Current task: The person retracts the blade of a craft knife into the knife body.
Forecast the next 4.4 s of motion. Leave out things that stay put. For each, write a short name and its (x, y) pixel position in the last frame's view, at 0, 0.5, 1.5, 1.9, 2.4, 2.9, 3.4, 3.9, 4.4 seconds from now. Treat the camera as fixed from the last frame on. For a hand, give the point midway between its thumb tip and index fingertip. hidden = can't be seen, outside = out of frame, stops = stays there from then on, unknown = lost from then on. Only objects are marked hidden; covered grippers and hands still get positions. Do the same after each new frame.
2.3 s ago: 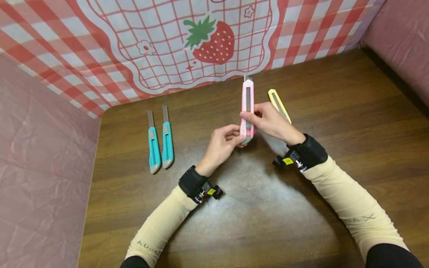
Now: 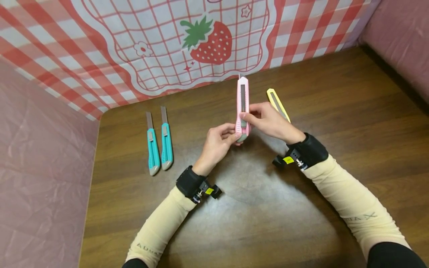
pink craft knife: (243, 109) (242, 109) (242, 108) (243, 108) (243, 109) (243, 111) (240, 111) (248, 110) (259, 110)
right hand: (245, 118) (243, 119) (246, 119) (248, 120) (248, 121) (248, 124) (244, 122) (252, 118) (263, 118)

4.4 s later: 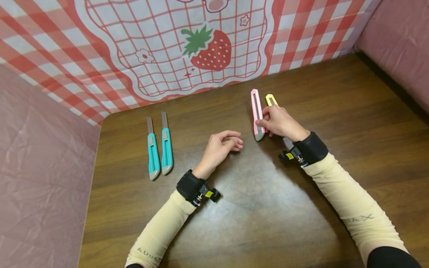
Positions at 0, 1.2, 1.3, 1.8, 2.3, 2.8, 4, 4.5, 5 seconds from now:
teal craft knife: (167, 150) (167, 150) (167, 150) (167, 150) (167, 150) (167, 149) (178, 145) (210, 139) (228, 143)
left hand: (242, 138) (243, 139) (242, 139) (218, 122) (174, 127) (172, 135) (184, 136) (218, 127) (237, 131)
right hand: (262, 122) (267, 126) (266, 126) (266, 123) (265, 122) (265, 122) (265, 122) (244, 127) (236, 133)

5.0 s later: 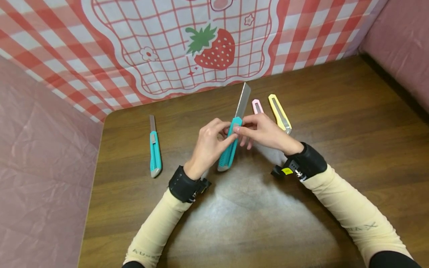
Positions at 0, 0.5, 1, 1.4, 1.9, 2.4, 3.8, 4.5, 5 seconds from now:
teal craft knife: (231, 143) (245, 126) (248, 124) stops
left hand: (239, 131) (245, 138) (250, 147) stops
right hand: (238, 132) (251, 114) (253, 107) (254, 111) (258, 111) (256, 113) stops

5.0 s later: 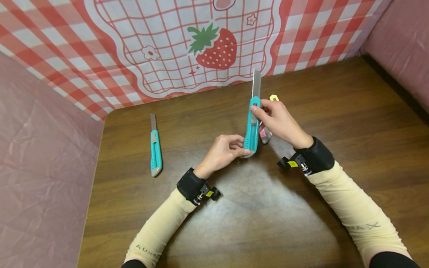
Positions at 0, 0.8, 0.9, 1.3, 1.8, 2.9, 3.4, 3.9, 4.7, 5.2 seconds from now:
left hand: (253, 149) (253, 148) (252, 147) (251, 146) (251, 143) (252, 143) (251, 142) (251, 141) (250, 138) (249, 138)
right hand: (256, 113) (256, 115) (256, 115) (252, 117) (254, 113) (257, 119) (252, 120) (251, 118) (253, 118) (250, 122)

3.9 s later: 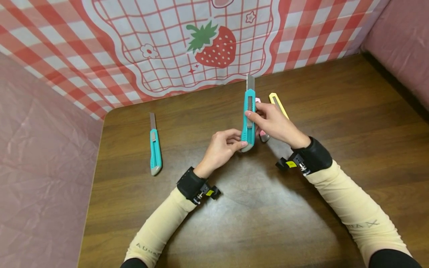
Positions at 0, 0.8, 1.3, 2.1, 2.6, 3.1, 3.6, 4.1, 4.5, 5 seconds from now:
teal craft knife: (249, 120) (249, 116) (247, 117) (246, 113) (247, 113) (245, 113) stops
left hand: (250, 140) (250, 137) (249, 136) stops

